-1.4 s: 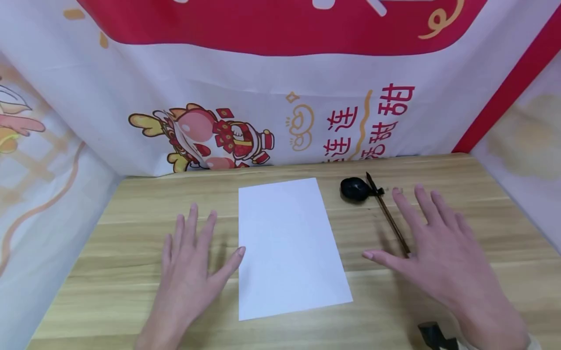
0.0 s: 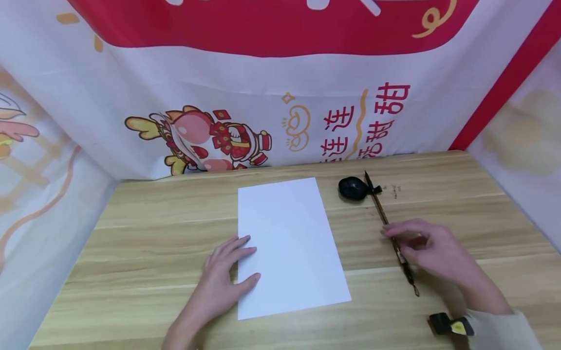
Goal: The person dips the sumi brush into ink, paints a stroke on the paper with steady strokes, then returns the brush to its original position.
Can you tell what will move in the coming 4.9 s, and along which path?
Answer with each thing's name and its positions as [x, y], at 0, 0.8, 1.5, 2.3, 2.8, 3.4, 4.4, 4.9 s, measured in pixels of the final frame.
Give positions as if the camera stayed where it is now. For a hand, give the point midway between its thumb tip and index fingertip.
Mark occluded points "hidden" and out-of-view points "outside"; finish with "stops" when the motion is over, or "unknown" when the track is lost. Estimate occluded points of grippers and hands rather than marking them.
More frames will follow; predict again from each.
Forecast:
brown calligraphy brush: [390, 231] [384, 231] [377, 234] [376, 234] [380, 232] [380, 231] [369, 155] [377, 149]
right hand: [386, 242] [379, 247] [373, 253] [370, 255] [377, 247] [384, 237] [367, 150] [380, 138]

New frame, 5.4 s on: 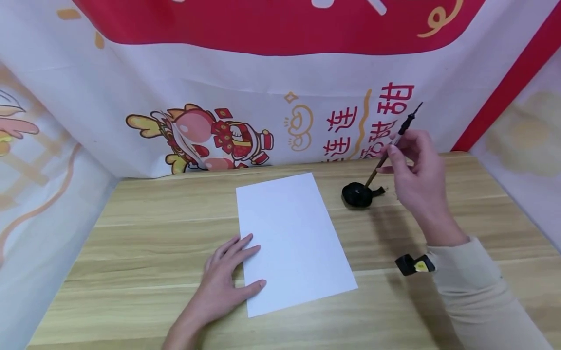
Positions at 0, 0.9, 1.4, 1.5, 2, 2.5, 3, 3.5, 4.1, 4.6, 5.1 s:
brown calligraphy brush: [387, 153] [386, 151] [386, 153] [385, 152] [390, 157] [389, 159] [389, 157] [386, 157] [387, 159] [393, 156] [379, 177]
right hand: [386, 141] [381, 139] [386, 138] [383, 139] [388, 143] [388, 144] [387, 143] [384, 142] [386, 147] [389, 143] [381, 164]

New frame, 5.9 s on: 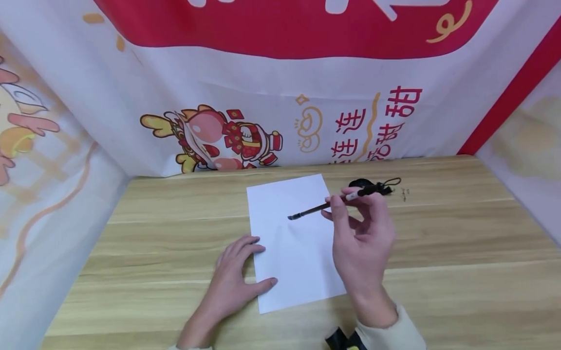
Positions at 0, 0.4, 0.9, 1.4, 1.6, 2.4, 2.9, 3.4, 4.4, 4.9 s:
brown calligraphy brush: [334, 202] [316, 202] [295, 210] [292, 211] stops
right hand: [333, 195] [312, 198] [291, 205] [287, 206] [287, 206] [284, 209] stops

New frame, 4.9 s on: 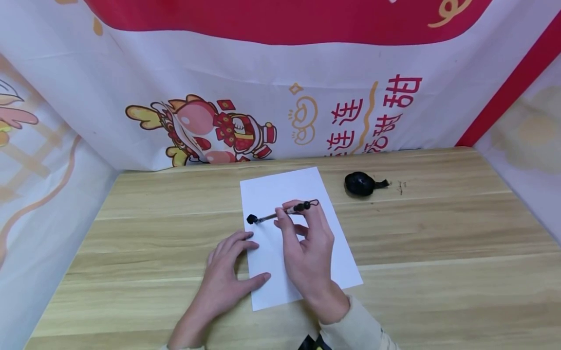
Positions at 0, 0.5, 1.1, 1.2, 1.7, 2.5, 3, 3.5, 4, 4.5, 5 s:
brown calligraphy brush: [283, 212] [277, 218] [274, 220] [276, 219] [283, 216] [288, 214] [294, 212] [298, 210] [305, 205] [318, 199] [330, 196]
right hand: [276, 208] [270, 216] [267, 220] [269, 218] [274, 215] [281, 213] [286, 210] [290, 207] [299, 201] [320, 192] [334, 186]

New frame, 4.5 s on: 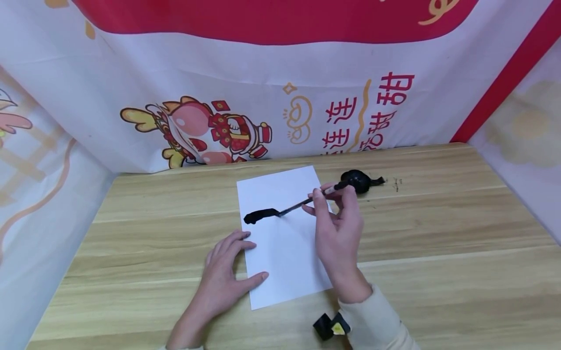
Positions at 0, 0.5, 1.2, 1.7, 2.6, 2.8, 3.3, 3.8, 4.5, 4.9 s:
brown calligraphy brush: [313, 197] [325, 194] [333, 192] [339, 190] [345, 189] [350, 188] [358, 186] [365, 185] stops
right hand: [314, 190] [329, 184] [336, 182] [342, 180] [350, 179] [353, 178] [363, 176] [371, 175] stops

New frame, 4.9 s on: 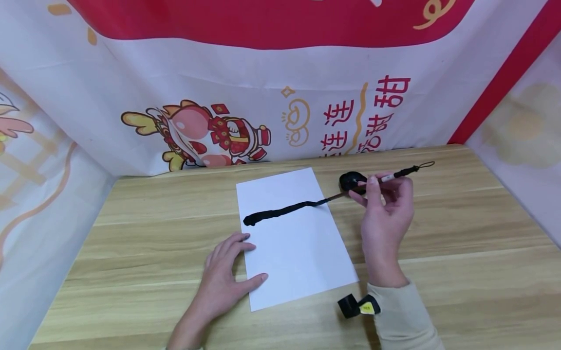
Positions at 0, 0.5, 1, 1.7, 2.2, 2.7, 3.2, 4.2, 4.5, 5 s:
brown calligraphy brush: [366, 186] [369, 185] [372, 184] [374, 184] [375, 184] [376, 183] [395, 180] [418, 177] [408, 183] [396, 210]
right hand: [371, 176] [372, 176] [374, 174] [376, 173] [377, 174] [378, 173] [405, 169] [416, 173] [406, 185] [396, 201]

